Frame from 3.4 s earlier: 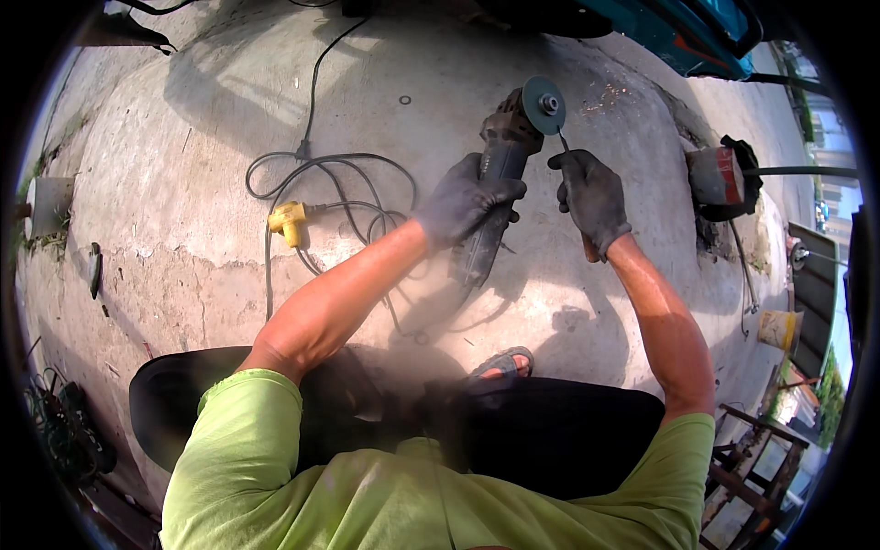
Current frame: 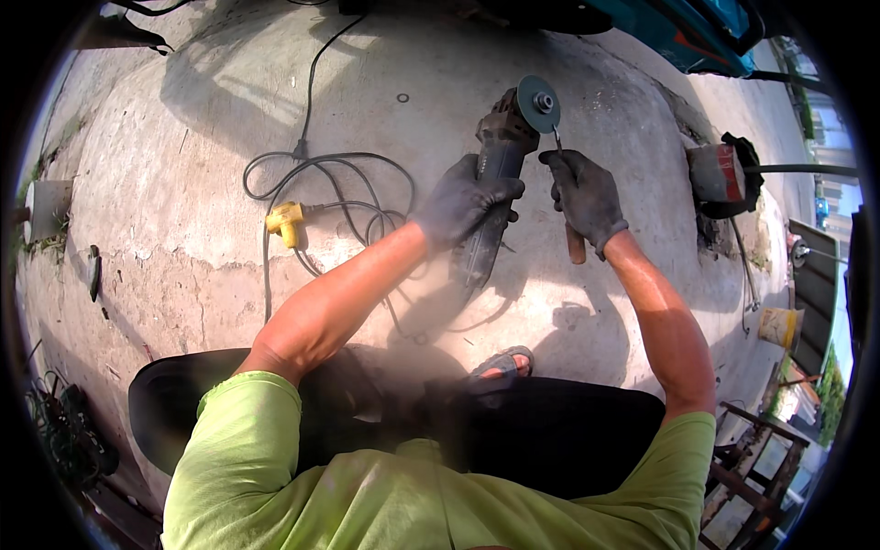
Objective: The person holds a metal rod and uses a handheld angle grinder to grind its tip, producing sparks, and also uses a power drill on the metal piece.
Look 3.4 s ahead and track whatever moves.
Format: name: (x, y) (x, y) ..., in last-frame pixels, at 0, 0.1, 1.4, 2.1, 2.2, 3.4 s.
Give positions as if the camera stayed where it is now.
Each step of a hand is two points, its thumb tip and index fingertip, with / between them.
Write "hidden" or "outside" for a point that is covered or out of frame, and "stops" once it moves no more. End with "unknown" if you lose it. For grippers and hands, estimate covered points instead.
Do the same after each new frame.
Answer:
right hand: (553, 163)/(546, 164) (553, 162)/(544, 164) (563, 156)/(537, 167) (568, 153)/(546, 168) (569, 154)/(549, 170) (564, 160)/(550, 160)

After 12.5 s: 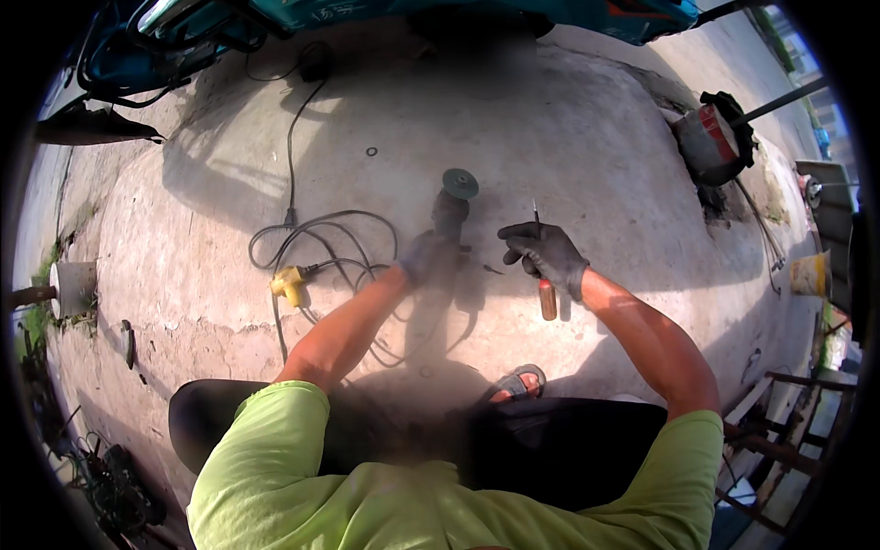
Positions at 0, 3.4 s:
angle grinder with green disc: (445, 231) (436, 255)
yellow extension socket: (289, 285) (269, 289)
left hand: (457, 254)/(460, 237) (290, 291)/(282, 269)
right hand: (514, 242)/(504, 240) (305, 206)/(317, 197)

